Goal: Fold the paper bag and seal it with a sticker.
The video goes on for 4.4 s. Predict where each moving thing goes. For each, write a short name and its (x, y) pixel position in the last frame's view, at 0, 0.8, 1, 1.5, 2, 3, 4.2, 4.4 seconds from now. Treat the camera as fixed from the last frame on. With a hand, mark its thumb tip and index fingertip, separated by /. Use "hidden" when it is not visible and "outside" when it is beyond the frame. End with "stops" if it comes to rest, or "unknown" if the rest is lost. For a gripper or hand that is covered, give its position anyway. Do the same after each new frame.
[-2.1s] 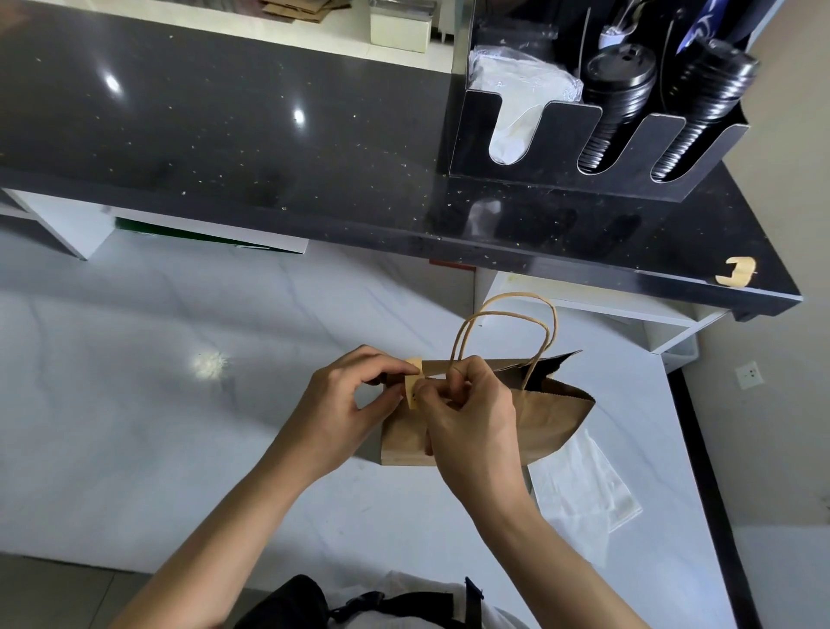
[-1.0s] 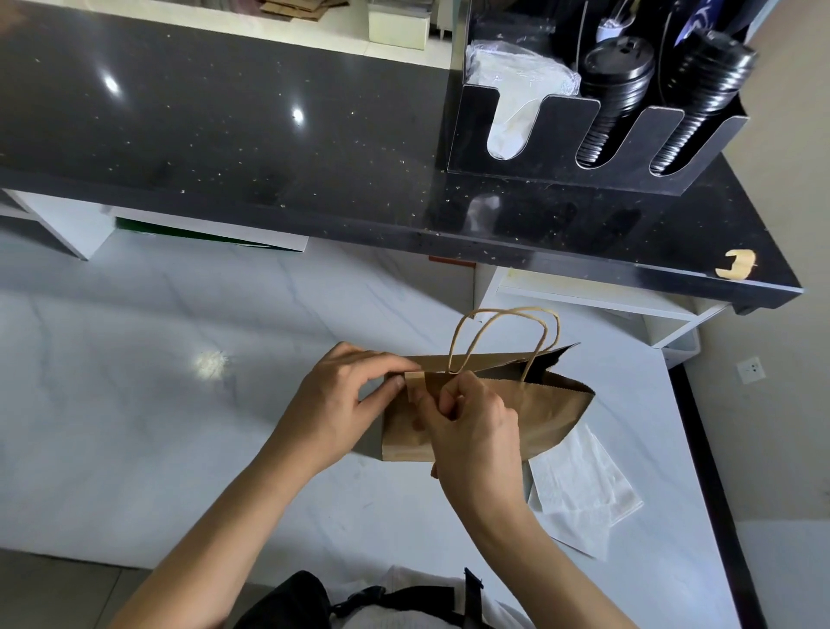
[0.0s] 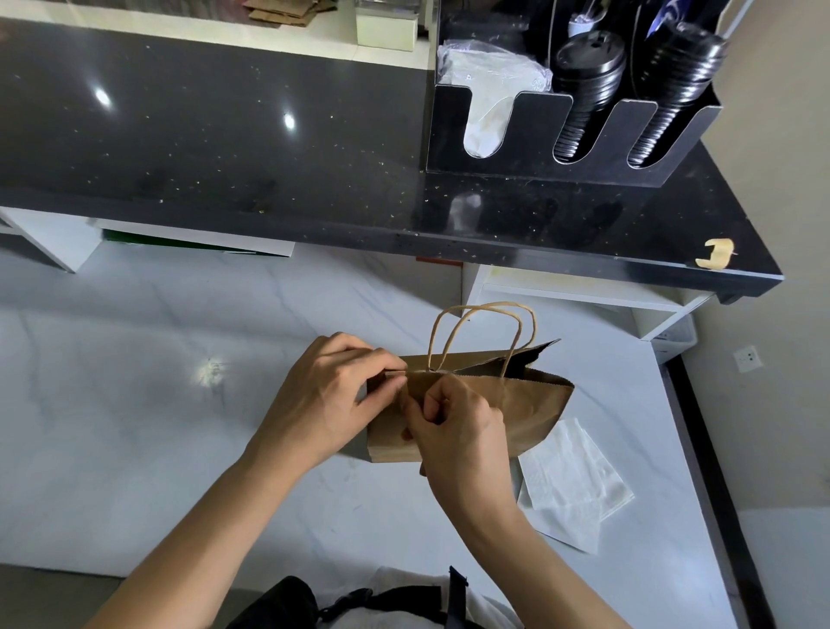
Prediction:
tan sticker with printed text: (717, 254) (717, 254) (717, 254) (717, 254) (717, 254) (721, 254) (586, 328) (551, 351)
left hand: (398, 375)/(397, 371) (397, 370)/(398, 368) (396, 362)/(399, 344) (496, 403)/(501, 401) (505, 394)/(502, 344) (522, 383)/(529, 343) stops
right hand: (409, 396)/(436, 425) (541, 393)/(571, 383) (541, 397)/(566, 381) (551, 395)/(549, 382) (549, 385)/(567, 367) (746, 248)/(735, 258) (599, 334)/(599, 341) (568, 356)/(575, 362)

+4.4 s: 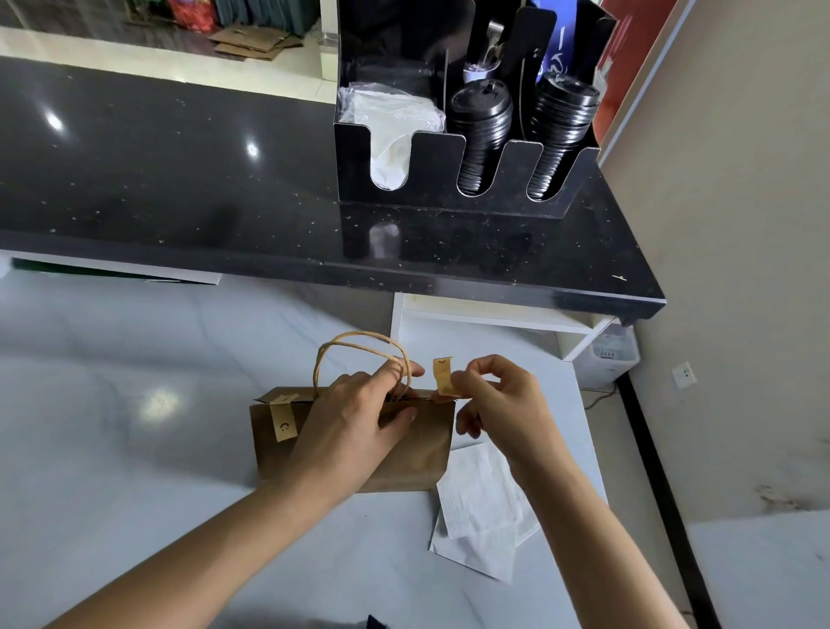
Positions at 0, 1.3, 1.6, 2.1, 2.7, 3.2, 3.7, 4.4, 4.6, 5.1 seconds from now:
tan sticker with printed text: (444, 376) (429, 406) stops
left hand: (415, 405)/(420, 365) (415, 399)/(430, 402) (415, 399)/(431, 403) (415, 400)/(439, 398) (414, 401)/(428, 404) (430, 400)/(430, 400) (430, 413)/(432, 394) (432, 418)/(423, 401) (432, 417)/(426, 397) (430, 418)/(426, 390)
right hand: (459, 380)/(465, 386) (432, 403)/(456, 398) (432, 419)/(459, 412) (433, 412)/(460, 408) (434, 419)/(463, 414) (431, 422)/(458, 416) (435, 417)/(456, 393) (431, 405)/(423, 397) (433, 400)/(423, 397) (427, 416)/(428, 404)

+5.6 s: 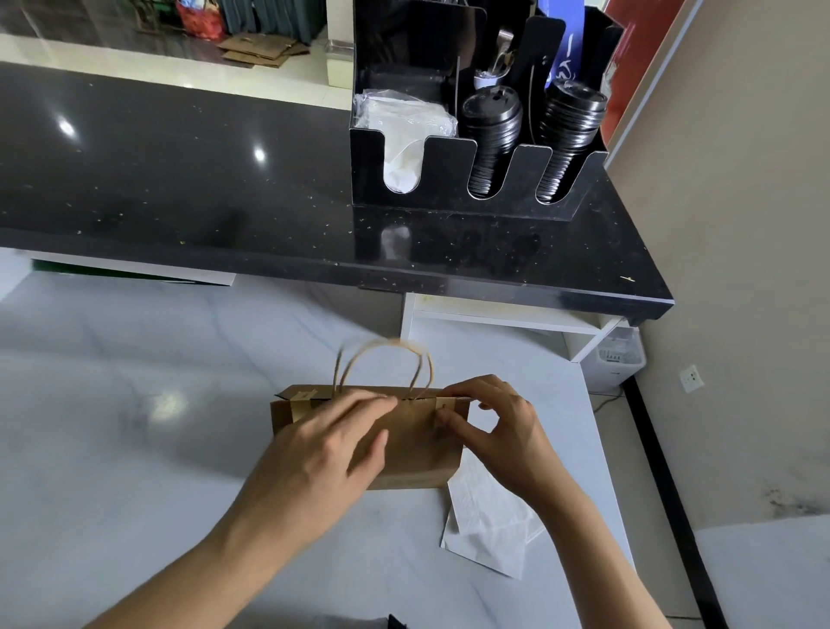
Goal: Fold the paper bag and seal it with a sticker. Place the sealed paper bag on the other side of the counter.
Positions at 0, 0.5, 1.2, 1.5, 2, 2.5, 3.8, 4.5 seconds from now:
brown paper bag with handles: (376, 436) (374, 438) (367, 442) (361, 441) (362, 438) (365, 437) (32, 460) outside
tan sticker with round logo: (301, 406) (304, 415) (302, 411) (295, 409) (297, 404) (295, 405) outside hidden
tan sticker with printed text: (445, 409) (445, 411) (444, 411) (436, 417) (436, 413) (435, 413) (66, 313) outside
left hand: (376, 434)/(389, 407) (309, 454)/(267, 397) (312, 428)/(309, 395) (298, 425)/(298, 400) (296, 413)/(299, 401) (305, 453)/(281, 397) outside unknown
right hand: (444, 414)/(442, 399) (435, 455)/(460, 388) (434, 459)/(455, 411) (432, 454)/(451, 410) (431, 451)/(448, 410) (420, 478)/(435, 435) (135, 432)/(167, 345) outside

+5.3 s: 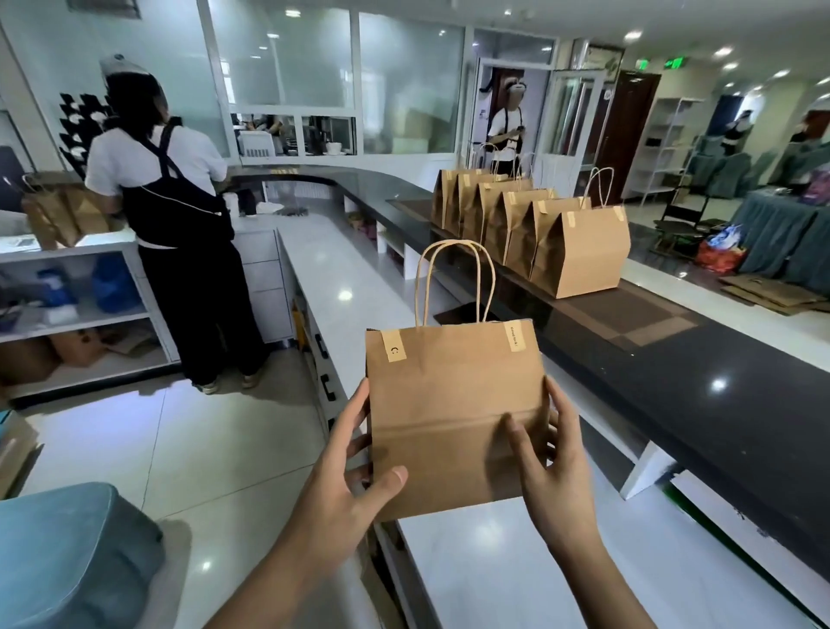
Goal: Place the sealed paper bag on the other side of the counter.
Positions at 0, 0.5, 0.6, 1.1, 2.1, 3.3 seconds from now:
brown paper bag with handles: (456, 418) (480, 320) (494, 310) (529, 263) (581, 257) (593, 243)
tan sticker with round logo: (393, 345) (435, 271) (454, 266) (510, 236) (588, 247) (618, 241)
tan sticker with printed text: (515, 336) (529, 261) (541, 255) (579, 223) (635, 228) (646, 216)
left hand: (401, 469)/(367, 386) (450, 355)/(424, 292) (462, 346)/(440, 287) (511, 296)/(495, 246) (572, 297)/(570, 250) (593, 271)/(593, 253)
right hand: (513, 420)/(547, 379) (529, 319)/(556, 293) (537, 308)/(565, 287) (576, 270)/(601, 261) (627, 276)/(652, 267) (629, 265)/(647, 259)

